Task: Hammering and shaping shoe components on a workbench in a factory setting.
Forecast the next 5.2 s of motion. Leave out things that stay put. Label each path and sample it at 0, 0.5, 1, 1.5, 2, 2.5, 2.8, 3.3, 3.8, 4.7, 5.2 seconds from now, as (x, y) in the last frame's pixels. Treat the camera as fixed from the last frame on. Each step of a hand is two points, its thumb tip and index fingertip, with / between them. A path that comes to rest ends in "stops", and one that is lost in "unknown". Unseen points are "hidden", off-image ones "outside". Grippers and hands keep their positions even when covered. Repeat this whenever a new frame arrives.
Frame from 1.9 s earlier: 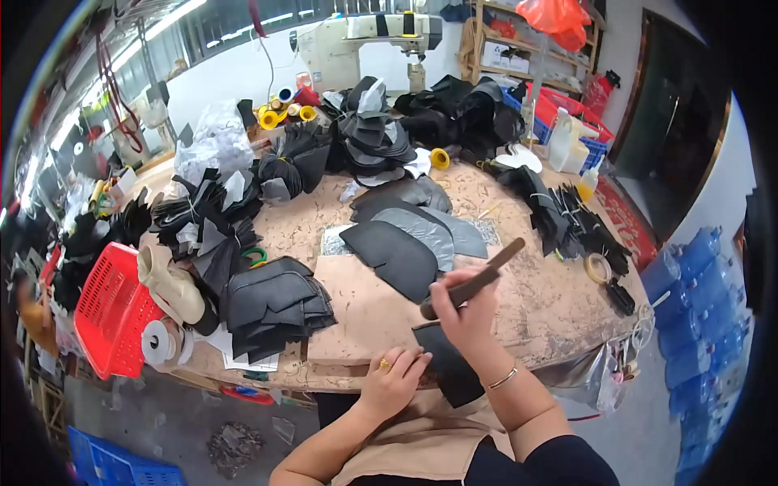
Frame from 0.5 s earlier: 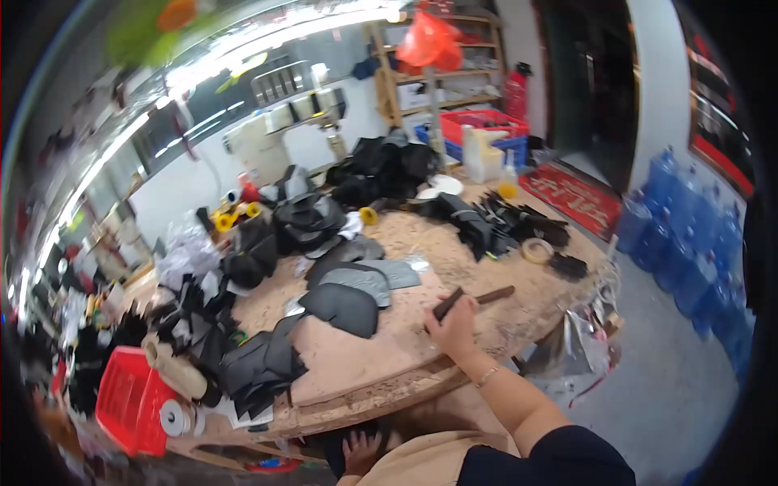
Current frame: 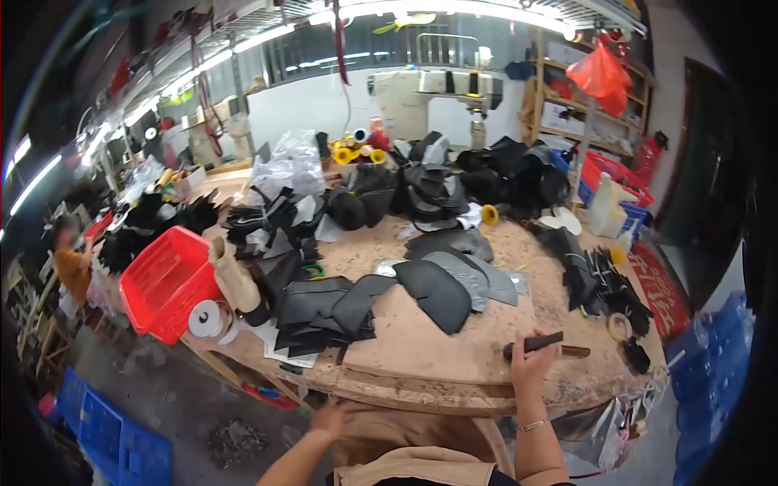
wooden-handled shoe hammer: (547, 347) (546, 348) (547, 351) (546, 354) (544, 341) (519, 346) (520, 345) (516, 335) (518, 334) (504, 331) (504, 331)
black notched leather piece: (361, 301) (364, 295) (335, 298) (320, 303) stops
black notched leather piece: (435, 293) (435, 293) (435, 293) (435, 299) (444, 382) (443, 400) stops
left hand: (344, 405)/(352, 401) (369, 308)/(356, 292) (343, 327)/(342, 301) (443, 307)/(457, 303) (439, 367)/(448, 350) (459, 367)/(468, 359) (457, 369)/(468, 359) (456, 372)/(462, 367) (449, 368)/(459, 363) (446, 372)/(457, 365) (444, 369)/(452, 359)
right hand: (520, 338)/(536, 332) (520, 340)/(538, 332) (524, 348)/(533, 342) (518, 351)/(529, 344) (526, 335)/(526, 332) (491, 353)/(490, 356) (497, 349)/(494, 354) (481, 342)/(487, 342) (485, 344)/(490, 342) (472, 340)/(476, 340) (474, 338)/(480, 338)

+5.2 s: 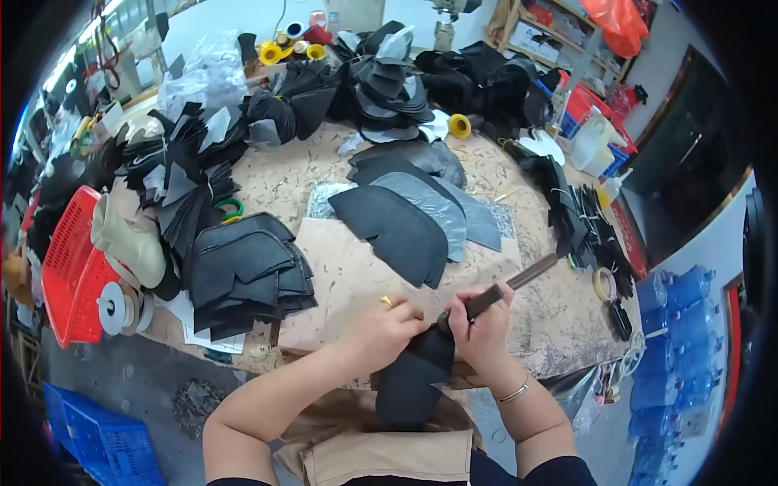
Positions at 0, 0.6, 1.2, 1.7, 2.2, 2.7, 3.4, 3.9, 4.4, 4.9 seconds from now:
wooden-handled shoe hammer: (492, 294) (498, 296) (480, 287) (475, 289) (470, 287) (515, 305) (508, 298) (499, 290) stops
left hand: (412, 336)/(422, 324) (403, 343)/(418, 332) (400, 342)/(412, 331) (400, 343)/(405, 330) (396, 345)/(407, 334) (429, 327)/(437, 320) (427, 327)/(434, 318) (415, 332)/(431, 323) (413, 332)/(426, 322) (405, 334)/(420, 320)
right hand: (452, 301)/(460, 300) (456, 299)/(462, 301) (441, 297)/(446, 298) (434, 302)/(440, 302) (424, 303)/(430, 303) (477, 306)/(480, 307) (464, 300)/(472, 300) (455, 293)/(463, 294) (456, 293)/(462, 292) (447, 296)/(459, 295)

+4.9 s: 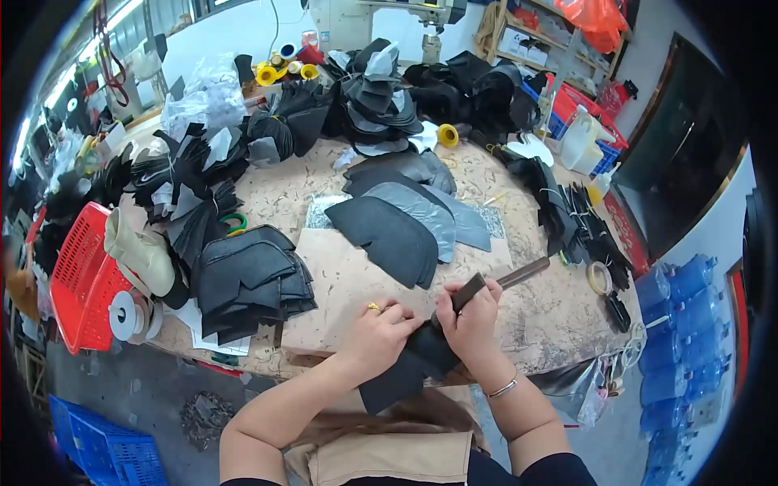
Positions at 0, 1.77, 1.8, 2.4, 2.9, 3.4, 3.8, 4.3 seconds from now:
wooden-handled shoe hammer: (484, 289) (521, 290) (518, 288) (507, 282) (494, 284) (543, 289) (526, 285) (514, 287)
black notched leather piece: (410, 363) (431, 352) (432, 352) (431, 355) (434, 353) (450, 343) stops
left hand: (403, 334)/(416, 321) (434, 328)/(441, 319) (433, 328)/(441, 319) (422, 333)/(436, 322) (419, 328)/(429, 323) (445, 316)/(459, 311) stops
right hand: (439, 295)/(450, 294) (472, 291)/(478, 293) (473, 289)/(479, 291) (465, 287)/(470, 286) (459, 288)/(466, 286) (509, 281)/(515, 283) (488, 284)/(499, 283) (477, 284)/(488, 282)

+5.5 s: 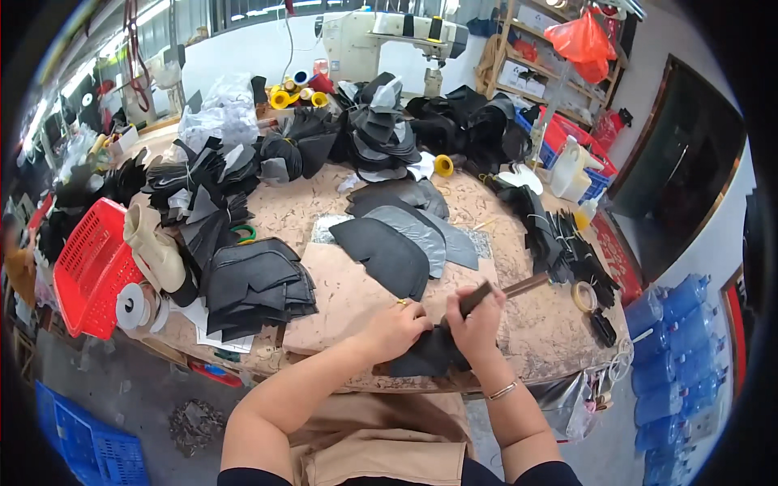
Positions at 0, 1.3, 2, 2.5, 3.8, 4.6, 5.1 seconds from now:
wooden-handled shoe hammer: (486, 294) (477, 293) (466, 296) (461, 292) (464, 298) (498, 318) (487, 305)
black notched leather piece: (432, 352) (432, 357) (432, 357) (431, 354) (433, 355) (439, 377) (436, 377)
left hand: (420, 332)/(426, 328) (400, 341)/(413, 333) (399, 345)/(410, 328) (395, 346)/(406, 334) (398, 349)/(405, 338) (424, 342)/(432, 337) (414, 344)/(431, 337)
right hand: (452, 297)/(461, 297) (432, 297)/(445, 296) (424, 301)/(434, 297) (422, 300)/(433, 293) (419, 305)/(429, 302) (463, 317)/(473, 313) (447, 308)/(457, 309)

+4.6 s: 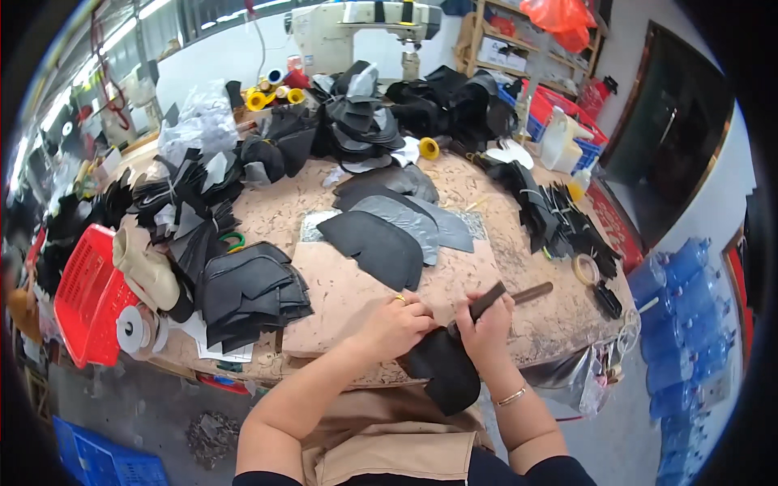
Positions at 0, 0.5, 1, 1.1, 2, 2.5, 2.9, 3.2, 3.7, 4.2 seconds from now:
wooden-handled shoe hammer: (496, 301) (483, 290) (486, 294) (497, 296) (476, 293) (477, 291) (507, 299) (497, 288) (493, 284) (506, 282)
left hand: (424, 332)/(431, 327) (414, 336)/(430, 327) (408, 336)/(428, 327) (408, 336)/(427, 328) (407, 339)/(422, 328) (410, 335)/(426, 323) (435, 321)/(442, 315) (430, 318)/(441, 314) (420, 318)/(433, 313) (415, 317)/(429, 314)
right hand: (460, 304)/(470, 299) (443, 297)/(452, 297) (446, 300)/(458, 295) (453, 298)/(463, 295) (439, 298)/(447, 294) (443, 297)/(451, 294) (474, 298)/(484, 294) (464, 291)/(472, 284) (458, 286)/(468, 280) (464, 280)/(475, 277)

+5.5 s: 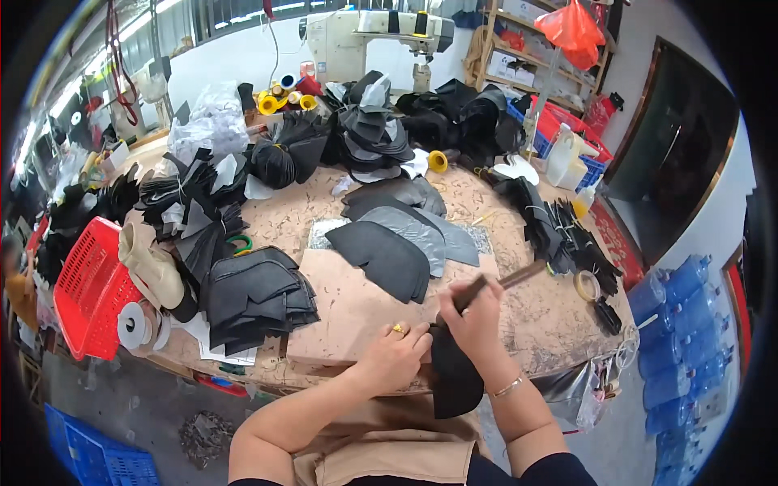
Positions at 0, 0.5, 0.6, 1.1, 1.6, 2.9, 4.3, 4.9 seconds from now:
wooden-handled shoe hammer: (484, 289) (496, 292) (497, 294) (512, 316) (516, 315) (518, 314) (495, 304) (518, 303)
black notched leather piece: (453, 371) (456, 371) (460, 371) (346, 274) (222, 274) (249, 298) stops
black notched leather piece: (381, 258) (381, 258) (381, 258) (381, 258) (381, 258) (407, 373) (413, 389) (412, 389)
left hand: (414, 357)/(423, 340) (426, 379)/(443, 362) (428, 378)/(445, 362) (335, 286)/(323, 267) (218, 294)/(212, 265) (403, 348)/(417, 334) (424, 346)/(434, 339) (425, 347)/(435, 339)
right hand: (443, 295)/(455, 292) (455, 289)/(465, 290) (451, 297)/(464, 292) (482, 309)/(495, 307) (481, 307)/(495, 302) (485, 309)/(496, 300) (464, 306)/(470, 300) (478, 307)/(484, 303)

